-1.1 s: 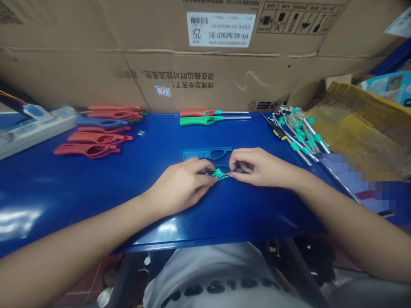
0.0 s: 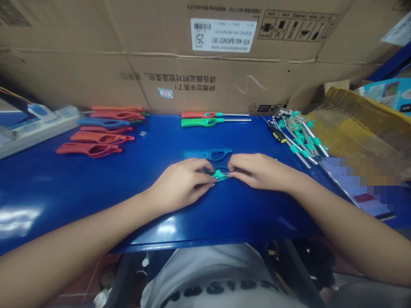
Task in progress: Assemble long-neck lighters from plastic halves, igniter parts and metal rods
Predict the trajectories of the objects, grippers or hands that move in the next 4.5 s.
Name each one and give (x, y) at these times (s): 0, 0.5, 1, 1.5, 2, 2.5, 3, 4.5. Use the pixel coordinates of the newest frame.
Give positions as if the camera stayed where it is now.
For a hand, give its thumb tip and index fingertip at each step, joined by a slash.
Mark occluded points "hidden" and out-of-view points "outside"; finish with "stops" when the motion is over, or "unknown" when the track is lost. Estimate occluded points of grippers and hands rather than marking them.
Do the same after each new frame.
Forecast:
left hand: (213, 184)/(217, 183) (213, 185)/(219, 183) (214, 185)/(222, 183) (212, 185)/(219, 182) (211, 181)/(219, 181) (204, 182)/(207, 177) (200, 184)/(206, 178) (207, 150)/(209, 160)
right hand: (230, 175)/(233, 176) (231, 178)/(235, 177) (232, 175)/(234, 175) (237, 163)/(235, 163) (288, 129)/(285, 125) (299, 125)/(300, 112) (291, 127)/(295, 127) (223, 182)/(223, 182)

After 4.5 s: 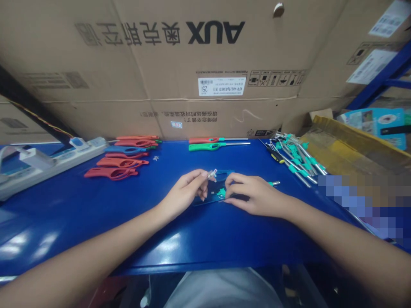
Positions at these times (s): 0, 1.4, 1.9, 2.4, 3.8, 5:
small silvery igniter part: (212, 175) (222, 187) (222, 190) (222, 190) (224, 188) (222, 186)
left hand: (213, 173)/(214, 181) (219, 186)/(211, 198) (221, 188)/(217, 198) (223, 188)/(221, 196) (224, 189)/(220, 202) (223, 187)/(217, 198)
right hand: (228, 201)/(227, 202) (227, 189)/(231, 191) (226, 192)/(229, 192) (225, 191)/(228, 191) (226, 189)/(228, 190) (226, 186)/(223, 185)

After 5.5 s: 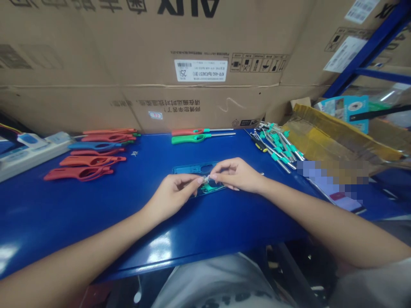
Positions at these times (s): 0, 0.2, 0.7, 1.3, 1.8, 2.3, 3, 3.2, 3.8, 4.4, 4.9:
blue lighter body half with metal rod and green trigger: (207, 188) (207, 188) (207, 188) (207, 188) (206, 189) (201, 194) (201, 194) (201, 194) (210, 189) stops
small silvery igniter part: (206, 180) (207, 180) (203, 181) (200, 190) (199, 190) (197, 192) (198, 193) (199, 194) (203, 191) hidden hidden
left hand: (205, 180)/(203, 189) (205, 180)/(198, 197) (200, 182)/(204, 181) (197, 190)/(198, 191) (193, 195)/(195, 194) (194, 195)/(194, 196) (196, 196)/(197, 198) (196, 197)/(198, 196) (201, 197)/(204, 189) (203, 197)/(213, 193) (203, 197)/(213, 194)
right hand: (209, 177)/(211, 179) (208, 178)/(211, 180) (210, 175)/(209, 177) (214, 171)/(212, 171) (215, 187)/(204, 183) (217, 207)/(198, 194) (213, 210)/(200, 193) (214, 208)/(199, 193) (226, 191)/(221, 189) (224, 190)/(223, 191) (227, 187)/(227, 189)

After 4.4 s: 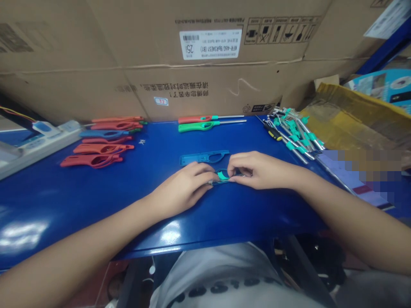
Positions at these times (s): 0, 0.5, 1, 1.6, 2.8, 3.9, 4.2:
blue plastic cover half: (205, 157) (205, 157) (205, 157) (204, 157) (212, 171) stops
left hand: (211, 186)/(222, 183) (212, 186)/(222, 183) (212, 186)/(221, 183) (210, 184)/(220, 181) (205, 183)/(210, 171) (200, 181)/(204, 172) (203, 175)/(204, 171)
right hand: (234, 180)/(232, 180) (237, 177)/(236, 179) (237, 176)/(235, 176) (234, 157)/(225, 156) (225, 177)/(218, 165) (225, 178)/(217, 167) (224, 174)/(226, 171)

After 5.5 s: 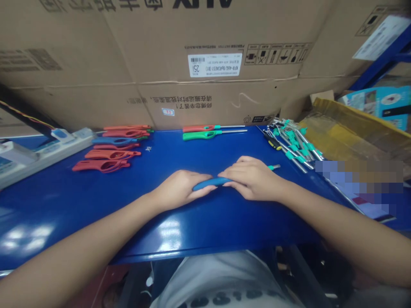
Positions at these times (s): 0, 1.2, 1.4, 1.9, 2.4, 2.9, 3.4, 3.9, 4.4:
blue lighter body half with metal rod and green trigger: (215, 183) (216, 175) (215, 174) (204, 160) (213, 168) (213, 169) (212, 174) (214, 177) (215, 172)
blue plastic cover half: (213, 181) (216, 172) (215, 171) (203, 159) (213, 166) (212, 167) (211, 172) stops
left hand: (214, 190)/(216, 186) (208, 183)/(210, 176) (208, 182)/(209, 175) (195, 169)/(196, 162) (202, 178)/(206, 168) (212, 175)/(209, 186) (208, 182)/(205, 185) (208, 185)/(210, 178) (203, 179)/(204, 167)
right hand: (225, 183)/(219, 180) (230, 172)/(234, 173) (228, 172)/(232, 174) (249, 154)/(247, 147) (234, 168)/(231, 166) (235, 168)/(233, 165) (234, 172)/(229, 171) (231, 175)/(231, 176) (238, 172)/(244, 167)

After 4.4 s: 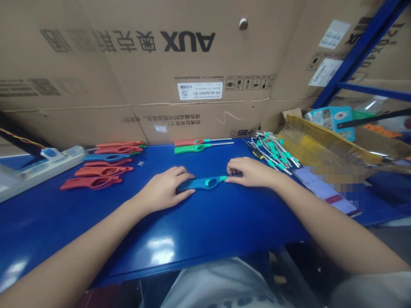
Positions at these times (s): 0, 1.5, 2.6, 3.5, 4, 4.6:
blue lighter body half with metal rod and green trigger: (205, 183) (198, 192) (215, 189) stops
blue plastic cover half: (203, 183) (198, 191) (212, 189) stops
black and yellow screwdriver: (257, 153) (162, 155) (220, 153) (226, 159) (224, 161) (228, 158)
small screw: hidden (134, 167) (196, 165) (196, 172) (197, 176) (199, 179)
left hand: (194, 190)/(195, 179) (196, 200)/(197, 192) (200, 193)/(205, 180) (193, 177)/(201, 174) (196, 177)/(200, 176) (199, 184)/(201, 185)
right hand: (227, 181)/(231, 176) (165, 148)/(165, 153) (224, 143)/(226, 147) (229, 149)/(231, 151) (228, 150)/(229, 153) (233, 147)/(234, 152)

